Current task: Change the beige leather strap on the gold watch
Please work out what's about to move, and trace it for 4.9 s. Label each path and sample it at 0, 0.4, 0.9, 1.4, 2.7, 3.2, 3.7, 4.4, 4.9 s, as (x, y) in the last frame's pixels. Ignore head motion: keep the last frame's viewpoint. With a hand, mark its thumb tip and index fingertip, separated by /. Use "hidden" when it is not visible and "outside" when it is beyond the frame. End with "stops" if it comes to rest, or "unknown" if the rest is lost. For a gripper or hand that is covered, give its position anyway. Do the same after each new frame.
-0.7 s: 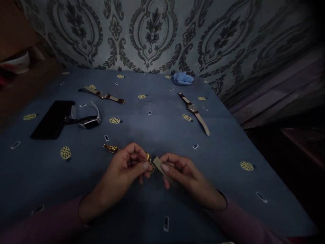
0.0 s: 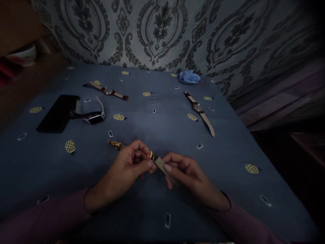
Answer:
left hand: (157, 160)/(150, 157) (158, 160)/(150, 157) (157, 162)/(150, 157) (160, 162)/(150, 160) (150, 164)/(153, 152) (149, 160)/(151, 154) (149, 159)/(151, 154) (148, 159)/(151, 154) (151, 158)/(157, 159)
right hand: (161, 164)/(160, 170) (161, 163)/(160, 171) (161, 165)/(160, 171) (162, 168)/(161, 173) (164, 161)/(167, 169) (159, 160)/(164, 169) (158, 160)/(165, 170) stops

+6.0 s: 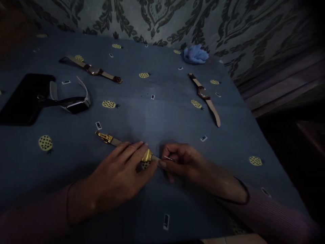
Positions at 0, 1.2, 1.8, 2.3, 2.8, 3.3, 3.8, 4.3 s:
loose beige leather strap: (157, 161) (159, 161) (157, 156) (157, 158) (157, 161) (157, 157) (166, 158) (164, 158)
thin metal pin tool: (169, 159) (167, 164) (169, 171) (170, 176) (173, 179) (171, 168) (178, 158) (178, 159)
left hand: (143, 166)/(155, 160) (143, 166)/(147, 162) (144, 165)/(150, 163) (142, 163)/(148, 161) (142, 161)/(145, 164) (142, 160)/(143, 163) stops
right hand: (154, 164)/(165, 164) (165, 161)/(165, 170) (167, 169)/(155, 156) (172, 170)/(156, 159) (173, 174)/(155, 164) (170, 167)/(156, 165) (170, 157)/(167, 160) (163, 157)/(167, 163)

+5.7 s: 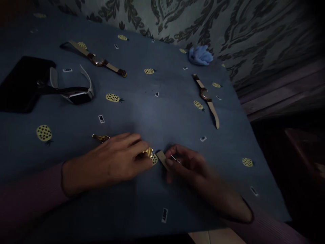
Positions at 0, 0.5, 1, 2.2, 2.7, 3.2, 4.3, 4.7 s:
gold watch with one beige strap: (149, 152) (148, 153) (148, 153) (141, 142) stops
left hand: (140, 154)/(142, 161) (142, 155)/(142, 161) (141, 156)/(144, 160) (147, 164)/(146, 163) (146, 164)/(145, 163) (145, 165)/(146, 163) (146, 164)/(147, 162) (145, 149)/(143, 133)

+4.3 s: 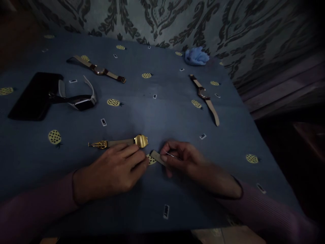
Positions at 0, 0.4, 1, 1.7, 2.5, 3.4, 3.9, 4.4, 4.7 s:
gold watch with one beige strap: (141, 142) (142, 142) (144, 147) (145, 149) stops
left hand: (145, 162)/(148, 161) (144, 148)/(141, 133) (142, 149)/(148, 144) (144, 151)/(148, 149) (145, 152)/(150, 151) (143, 153)/(149, 151) stops

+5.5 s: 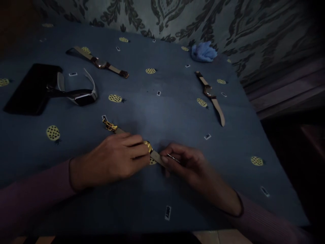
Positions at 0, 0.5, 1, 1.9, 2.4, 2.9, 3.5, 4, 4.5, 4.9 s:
gold watch with one beige strap: (147, 146) (145, 147) (146, 147) (146, 148) (146, 149) (145, 148) (142, 147) (142, 144) (141, 150) (137, 151)
thin metal pin tool: (173, 158) (172, 158) (170, 159) (169, 159) (169, 158) hidden hidden hidden (165, 161) (167, 161)
left hand: (147, 155)/(144, 159) (146, 163)/(151, 158) (148, 161)/(149, 160) (145, 161)/(154, 155) (135, 149)/(148, 148) (134, 149)/(142, 157) (123, 158)/(128, 146) (141, 138)/(137, 145) (147, 146)/(141, 145) (143, 145)/(143, 140)
right hand: (158, 156)/(163, 165) (156, 157)/(161, 163) (154, 157)/(163, 165) (160, 163)/(160, 162) (159, 162)/(156, 155) (162, 159)/(148, 148) (160, 158)/(145, 149) (156, 160)/(144, 149) (158, 160)/(152, 146) (161, 157)/(161, 162)

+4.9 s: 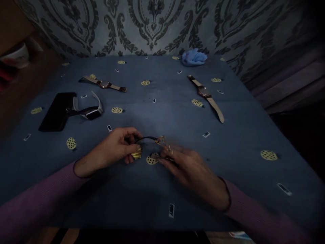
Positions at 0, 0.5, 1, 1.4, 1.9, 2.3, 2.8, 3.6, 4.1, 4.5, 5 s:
gold watch with one beige strap: (137, 152) (135, 144) (134, 147) (135, 153) (131, 151) stops
left hand: (142, 147)/(142, 143) (138, 141)/(135, 139) (138, 147)/(135, 142) (138, 151)/(134, 147) (124, 152)/(124, 141) (137, 169)/(147, 161) (137, 170)/(147, 162) (136, 169)/(148, 161) (135, 171)/(148, 161) (133, 172)/(148, 162) (131, 173)/(144, 165)
right hand: (160, 158)/(161, 162) (157, 159)/(164, 170) (159, 156)/(168, 167) (158, 157)/(167, 167) (158, 158)/(168, 168) (157, 158)/(167, 167) (156, 158)/(167, 166) (152, 156)/(167, 161) (152, 158)/(166, 162) (152, 159)/(167, 166) (150, 161)/(164, 168)

